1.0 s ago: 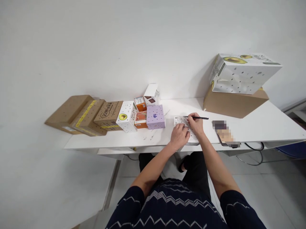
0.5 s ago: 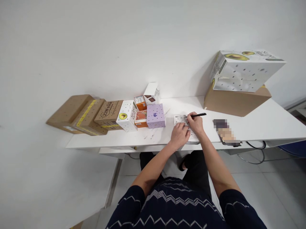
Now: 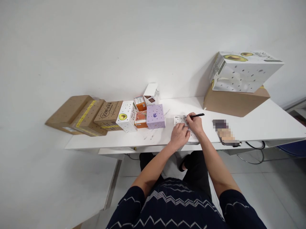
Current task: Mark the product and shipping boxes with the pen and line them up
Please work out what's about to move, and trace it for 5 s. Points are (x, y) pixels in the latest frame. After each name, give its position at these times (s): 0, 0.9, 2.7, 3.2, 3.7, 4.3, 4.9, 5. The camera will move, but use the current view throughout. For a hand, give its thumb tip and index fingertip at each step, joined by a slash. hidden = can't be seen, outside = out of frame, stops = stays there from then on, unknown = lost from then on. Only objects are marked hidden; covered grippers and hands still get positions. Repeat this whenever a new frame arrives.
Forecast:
black pen: (196, 116) (201, 122) (201, 123) (201, 123) (201, 123) (201, 123) (208, 121) (208, 119)
smartphone: (223, 131) (223, 131) (192, 128) (192, 128) (196, 129) (222, 127) (225, 129) (225, 129)
small white patterned box: (185, 127) (188, 129) hidden hidden hidden (187, 129) (185, 109) (187, 105)
right hand: (188, 116)/(188, 118) (197, 124)/(201, 128) (199, 123)/(184, 123) (198, 124)/(185, 121) (205, 125)/(192, 123) (217, 127)/(223, 125) (201, 126)/(202, 126) (201, 127)/(201, 127)

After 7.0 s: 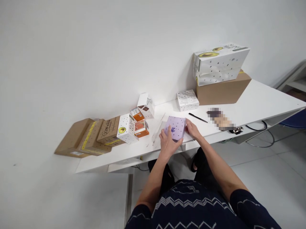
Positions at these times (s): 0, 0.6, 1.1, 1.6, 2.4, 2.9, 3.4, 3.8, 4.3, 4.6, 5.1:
black pen: (198, 118) (198, 118) (198, 118) (198, 118) (198, 118) (198, 118) (195, 117) (194, 120) (192, 104) (184, 106) (180, 107)
left hand: (181, 140)/(169, 126) (180, 141)/(165, 132) (169, 135)/(168, 129) (163, 131)/(168, 128) (169, 132)/(168, 127) (173, 137)/(166, 128) (172, 137)/(167, 129) (174, 138)/(166, 128) stops
right hand: (187, 121)/(185, 120) (181, 127)/(181, 116) (190, 122)/(182, 124) unknown

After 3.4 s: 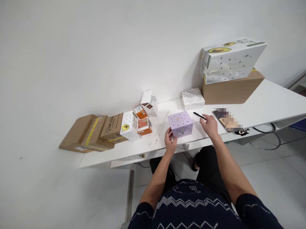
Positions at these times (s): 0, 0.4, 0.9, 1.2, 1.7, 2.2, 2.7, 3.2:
black pen: (201, 116) (199, 120) (200, 104) (189, 105) (182, 107) (185, 106) (192, 122) (189, 121)
right hand: (200, 120)/(201, 117) (204, 122)/(203, 121) (190, 106)/(189, 106) (182, 110)/(182, 111) (180, 111)/(180, 112) (184, 108)/(184, 110) (195, 123)/(197, 124) (217, 119)/(224, 115)

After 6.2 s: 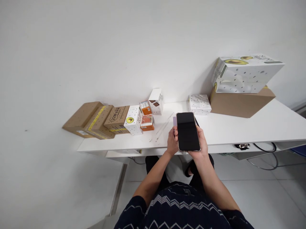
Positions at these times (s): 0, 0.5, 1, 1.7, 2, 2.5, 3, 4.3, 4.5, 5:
smartphone: (188, 132) (188, 132) (194, 131) (222, 132) (229, 132) stops
purple patterned box: hidden hidden (179, 126) (185, 127) (185, 127) (181, 112) (182, 104) stops
orange box with colorful front: (147, 123) (147, 123) (147, 123) (147, 123) (147, 123) (147, 123) (147, 120) (178, 124) stops
right hand: (193, 126)/(189, 126) (194, 126)/(185, 126) (202, 125)/(189, 122) unknown

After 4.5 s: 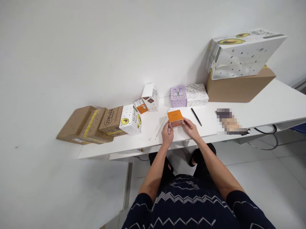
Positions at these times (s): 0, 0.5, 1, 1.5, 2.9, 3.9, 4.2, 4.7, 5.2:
black pen: (197, 116) (197, 116) (197, 116) (197, 116) (197, 116) (195, 115) (195, 116) (191, 108) (187, 110)
left hand: (171, 128)/(169, 121) (171, 129)/(167, 120) (172, 130)/(168, 119) (170, 130)/(171, 124) (173, 128)/(169, 122) (176, 131)/(168, 120) (177, 131)/(168, 120) stops
right hand: (183, 125)/(181, 118) (185, 123)/(183, 119) (185, 122)/(181, 118) (187, 121)/(182, 121) (184, 124)/(182, 121) (196, 119)/(197, 116) (197, 120)/(198, 121) (185, 109)/(184, 110) (181, 112)/(180, 113)

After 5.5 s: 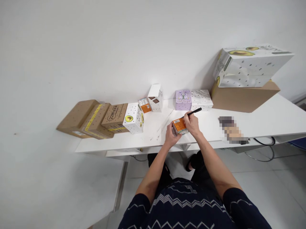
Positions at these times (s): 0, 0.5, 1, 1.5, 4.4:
black pen: (192, 113) (198, 113) (194, 121) (195, 124) hidden
smartphone: (231, 129) (231, 129) (231, 129) (230, 126) (196, 132)
right hand: (185, 114)/(185, 116) (192, 113)/(190, 115) (193, 124)/(196, 124) (222, 125)/(230, 124) (202, 126)/(190, 124)

